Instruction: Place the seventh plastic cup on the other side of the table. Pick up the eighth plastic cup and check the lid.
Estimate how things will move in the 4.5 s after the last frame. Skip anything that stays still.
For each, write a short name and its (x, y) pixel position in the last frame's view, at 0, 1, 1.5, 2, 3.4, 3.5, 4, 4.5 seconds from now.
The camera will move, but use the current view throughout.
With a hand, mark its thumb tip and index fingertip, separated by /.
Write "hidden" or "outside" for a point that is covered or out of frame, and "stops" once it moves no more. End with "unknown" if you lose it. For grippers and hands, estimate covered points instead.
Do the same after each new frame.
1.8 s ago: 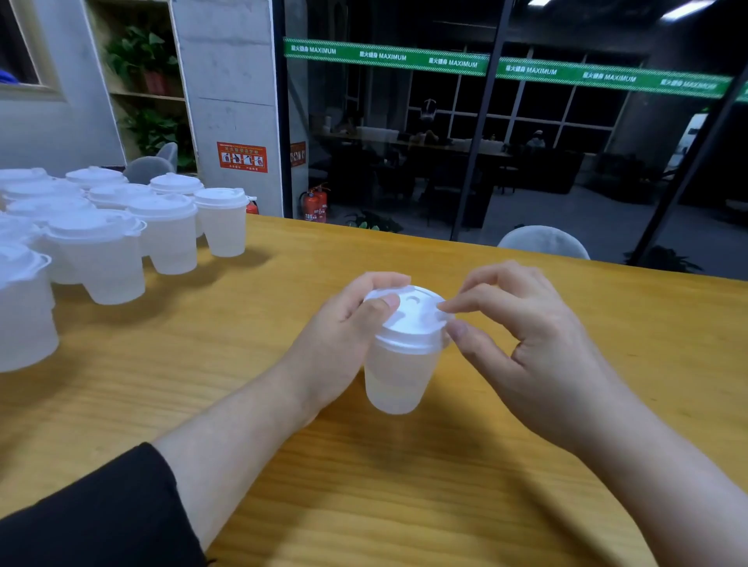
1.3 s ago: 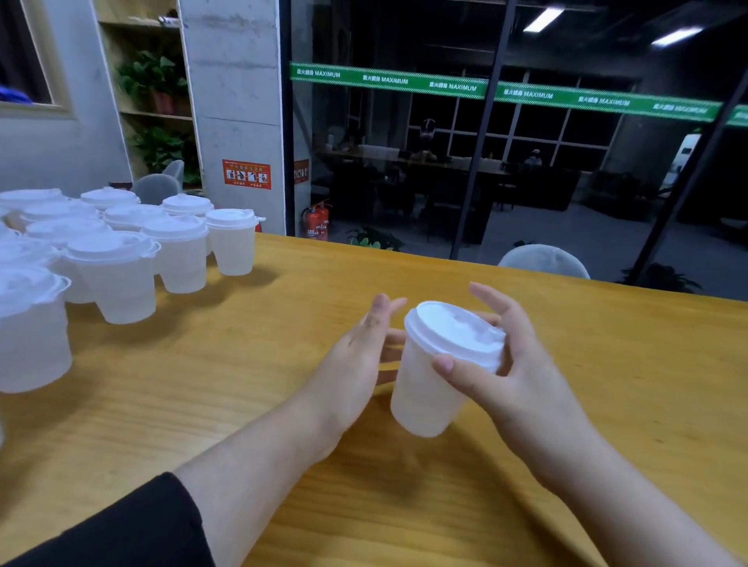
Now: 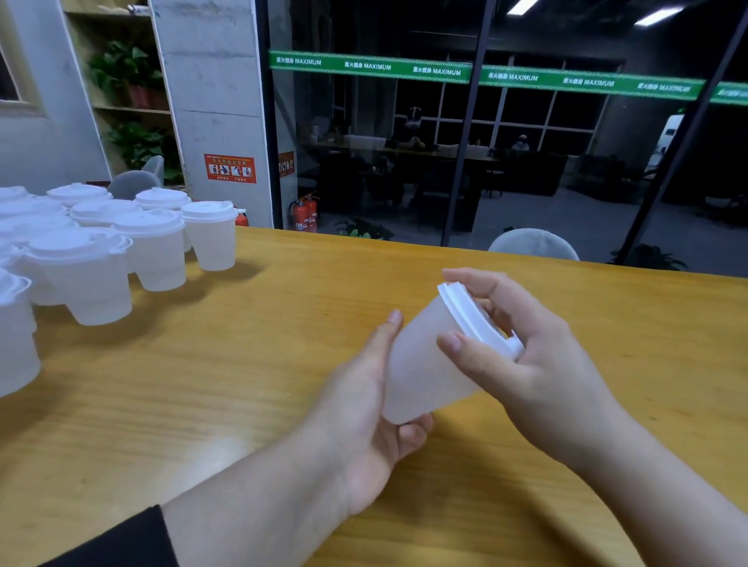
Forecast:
translucent plastic cup with white lid: (442, 355) (433, 352) hidden hidden outside outside outside hidden
left hand: (413, 311)/(444, 345) (385, 303)/(403, 336) unknown
right hand: (447, 340)/(439, 278) (470, 328)/(471, 258) unknown

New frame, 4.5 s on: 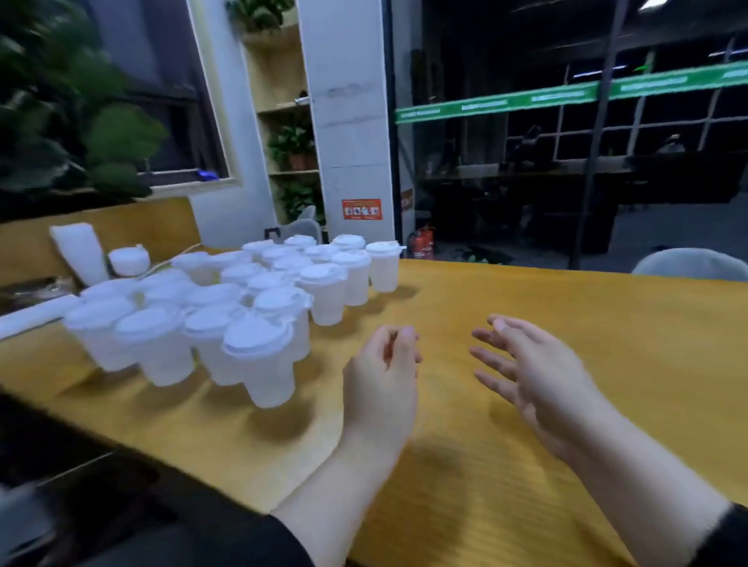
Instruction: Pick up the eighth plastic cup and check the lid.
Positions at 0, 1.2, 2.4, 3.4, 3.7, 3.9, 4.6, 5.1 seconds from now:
translucent plastic cup with white lid: (264, 361) (519, 353) (551, 367) (553, 366) (545, 365) (555, 345) stops
left hand: (403, 321)/(418, 347) (493, 306)/(507, 323) (539, 316)/(556, 315) (534, 300)/(550, 306) (479, 292)/(514, 318) (498, 305)/(531, 334) (521, 309)/(535, 324) (530, 311)/(548, 330)
right hand: (497, 322)/(487, 316) (522, 336)/(534, 333) (591, 336)/(583, 338) (566, 347)/(580, 303) (520, 361)/(528, 301) (542, 325)/(558, 292) (557, 309)/(561, 279) (559, 305)/(565, 271)

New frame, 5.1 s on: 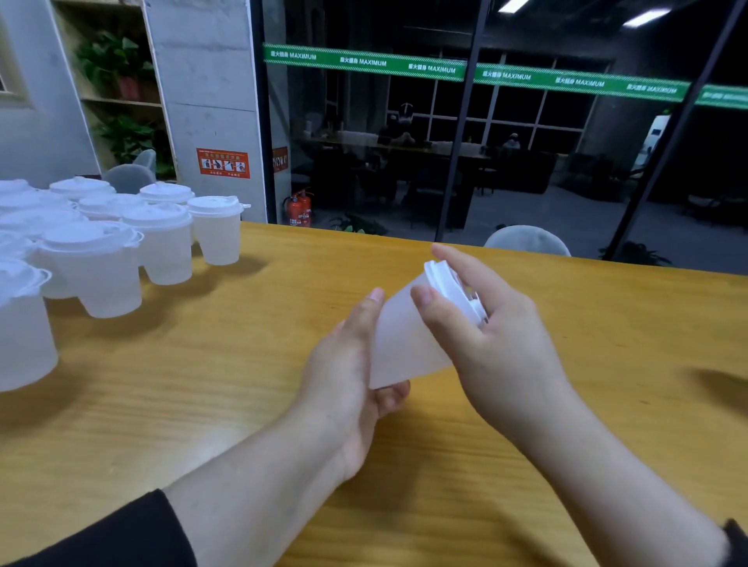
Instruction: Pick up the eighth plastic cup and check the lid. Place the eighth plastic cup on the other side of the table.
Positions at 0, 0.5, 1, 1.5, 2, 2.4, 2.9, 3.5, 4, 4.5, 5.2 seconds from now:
translucent plastic cup with white lid: (418, 329) (417, 323) (405, 319) (554, 261) outside outside outside outside outside hidden hidden
translucent plastic cup with white lid: (22, 325) (22, 325) (22, 325) (22, 325) (22, 325) (22, 325) (22, 325) (22, 325) (22, 325) (22, 325) (51, 305)
left hand: (386, 292)/(408, 316) (375, 286)/(391, 317) (372, 287)/(385, 315) (640, 137)/(548, 152) outside outside outside outside outside (71, 296)/(114, 342) outside
right hand: (419, 288)/(429, 238) (429, 276)/(431, 247) (464, 284)/(439, 254) (593, 280)/(495, 279) outside/(597, 356) outside outside outside outside (307, 304)/(274, 325) (40, 275)/(1, 280)

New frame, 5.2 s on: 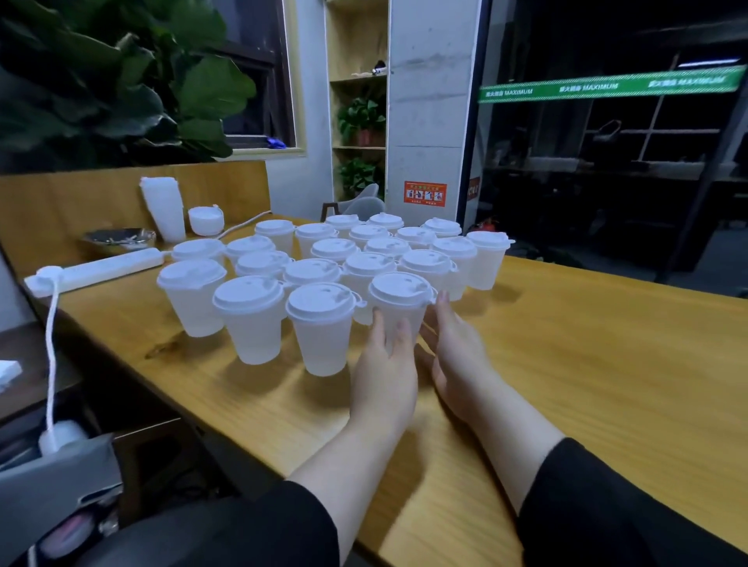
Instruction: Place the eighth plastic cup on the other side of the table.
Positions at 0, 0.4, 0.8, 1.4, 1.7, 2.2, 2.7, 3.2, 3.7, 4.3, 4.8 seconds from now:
translucent plastic cup with white lid: (400, 306) (555, 330) outside outside outside outside outside outside outside outside outside
left hand: (399, 318)/(377, 301) (520, 304)/(551, 327) (702, 345)/(730, 378) outside outside outside outside (689, 340)/(730, 375) outside outside outside
right hand: (439, 290)/(410, 289) (550, 344)/(554, 318) outside outside outside outside outside outside outside outside outside

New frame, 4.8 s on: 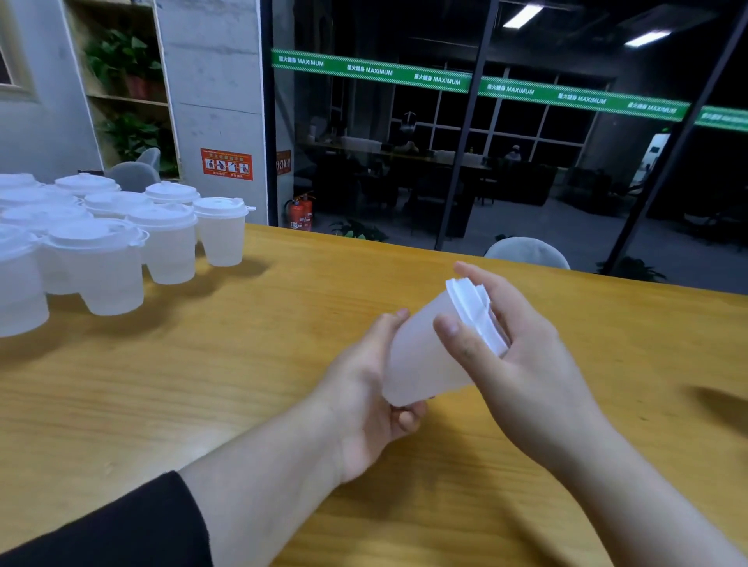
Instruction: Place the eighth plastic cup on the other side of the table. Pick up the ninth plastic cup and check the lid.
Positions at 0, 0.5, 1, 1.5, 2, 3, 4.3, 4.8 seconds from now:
translucent plastic cup with white lid: (437, 345) (434, 333) (518, 273) outside outside outside hidden hidden
left hand: (413, 311)/(433, 342) (399, 294)/(412, 322) (523, 145)/(485, 187) unknown
right hand: (457, 322)/(451, 262) (437, 326)/(463, 256) (597, 295)/(534, 270) outside/(709, 481) unknown

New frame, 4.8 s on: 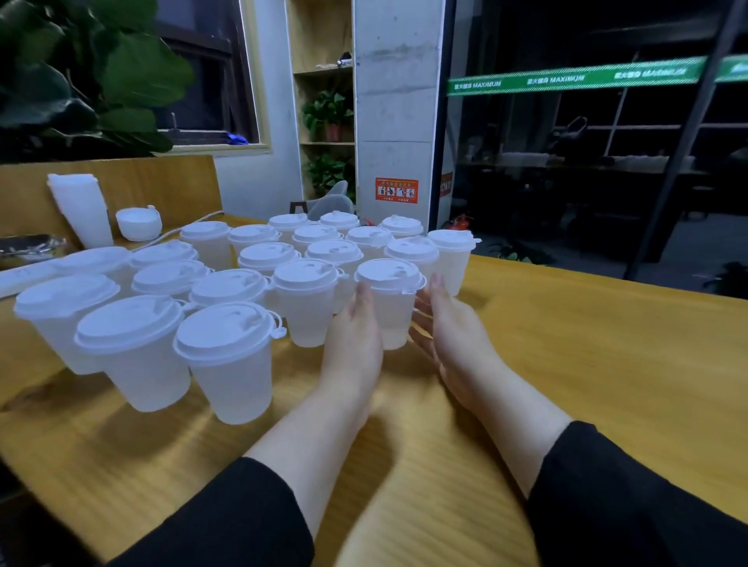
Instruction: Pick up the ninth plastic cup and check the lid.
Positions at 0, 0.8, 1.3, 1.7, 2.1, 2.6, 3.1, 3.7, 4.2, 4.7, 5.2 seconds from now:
translucent plastic cup with white lid: (389, 303) outside outside outside outside outside outside outside outside outside outside
left hand: (361, 275)/(386, 276) outside outside outside outside outside outside outside outside outside outside
right hand: (433, 272)/(401, 287) outside outside outside outside outside outside outside outside outside outside

